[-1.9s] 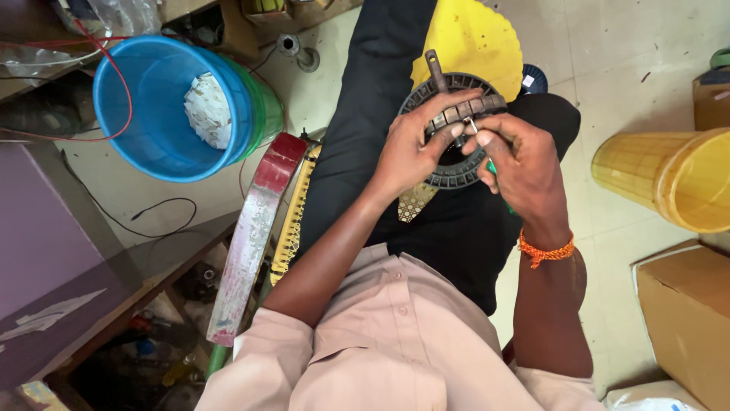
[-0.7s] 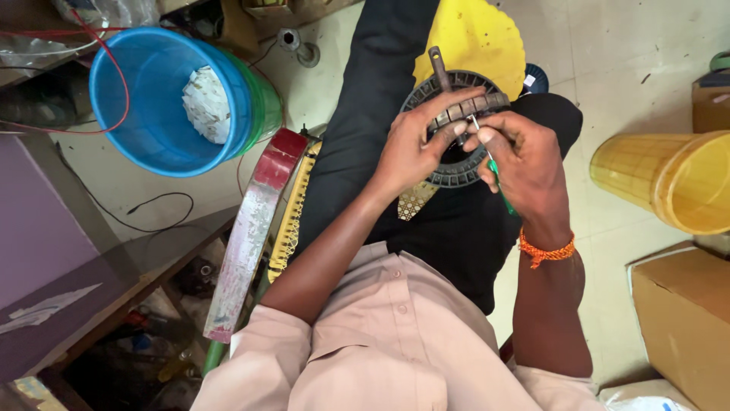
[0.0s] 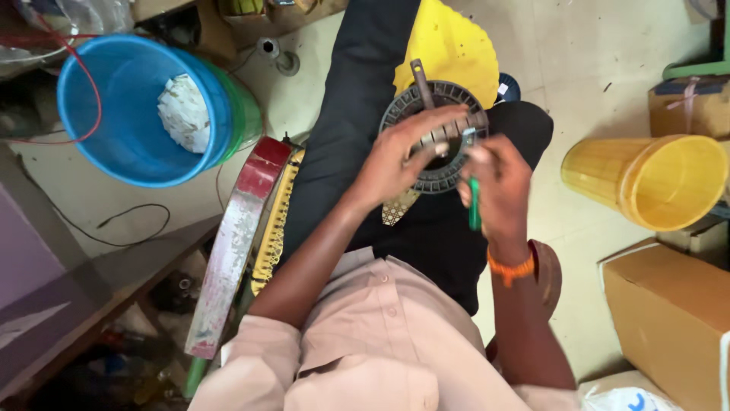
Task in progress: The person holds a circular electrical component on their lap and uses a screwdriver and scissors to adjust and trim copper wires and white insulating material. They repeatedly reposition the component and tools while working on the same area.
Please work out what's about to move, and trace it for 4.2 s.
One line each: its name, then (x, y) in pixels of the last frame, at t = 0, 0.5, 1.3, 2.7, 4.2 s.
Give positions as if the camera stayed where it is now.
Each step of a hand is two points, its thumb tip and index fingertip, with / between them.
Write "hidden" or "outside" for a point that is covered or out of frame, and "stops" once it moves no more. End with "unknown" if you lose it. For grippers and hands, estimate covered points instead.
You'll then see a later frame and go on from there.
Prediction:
fan stator with shaft and copper windings: (447, 132) (451, 158) (451, 156) (453, 153) (440, 128)
green-handled screwdriver: (473, 188) (573, 226) (540, 117) (529, 98) (513, 205)
small white insulation piece: hidden hidden hidden (478, 163) (427, 118)
left hand: (438, 154)/(465, 114) (450, 194)/(448, 145) (453, 194)/(450, 142) (467, 196)/(463, 169) (428, 116)/(443, 101)
right hand: (490, 147)/(481, 151) (545, 212)/(540, 198) (516, 161)/(485, 149) (515, 153)/(490, 144) (507, 169)/(497, 171)

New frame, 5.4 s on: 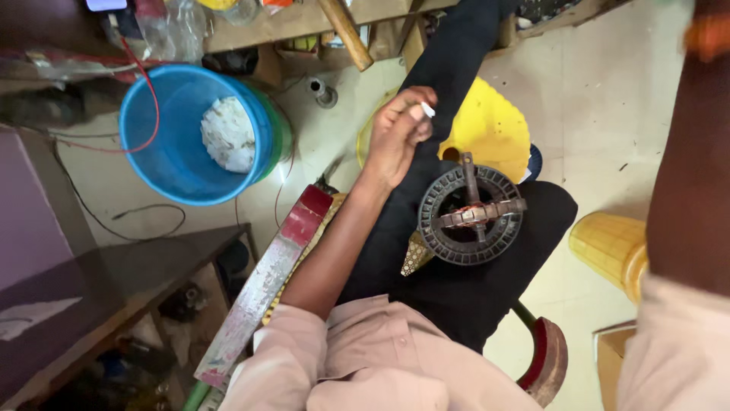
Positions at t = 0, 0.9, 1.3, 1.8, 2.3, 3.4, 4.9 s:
small white insulation piece: (428, 110) (457, 258) (468, 285) (519, 246) (509, 222) (505, 230) (500, 227)
left hand: (424, 113)/(428, 109) (446, 254)/(451, 252) (463, 283)/(461, 276) (481, 246)/(485, 208) (480, 232)/(498, 177) (482, 229)/(497, 202) (491, 230)/(500, 200)
right hand: (549, 32)/(554, 17) (453, 265)/(465, 253) (463, 285)/(472, 278) (521, 241)/(525, 239) (512, 224)/(518, 226) (519, 230)/(516, 230) (509, 229)/(510, 228)

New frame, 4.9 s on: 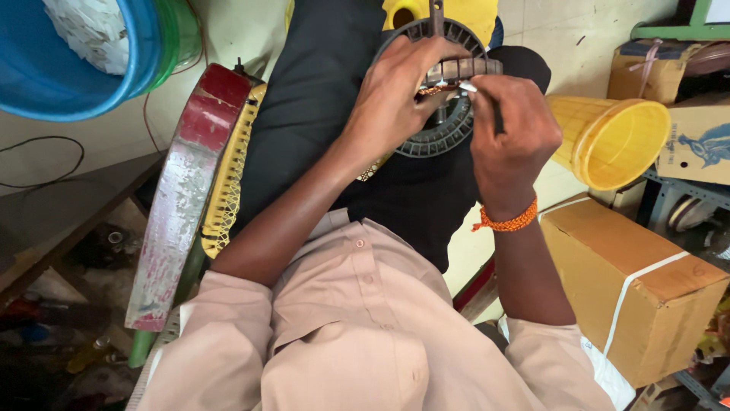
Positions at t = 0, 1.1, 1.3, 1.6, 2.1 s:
left hand: (456, 95)/(469, 47) (447, 94)/(458, 55) (449, 91)/(456, 57) (448, 95)/(457, 52) (449, 96)/(457, 50)
right hand: (478, 89)/(480, 85) (474, 95)/(472, 90) (473, 97)/(470, 89) (463, 97)/(459, 89) (473, 96)/(465, 89)

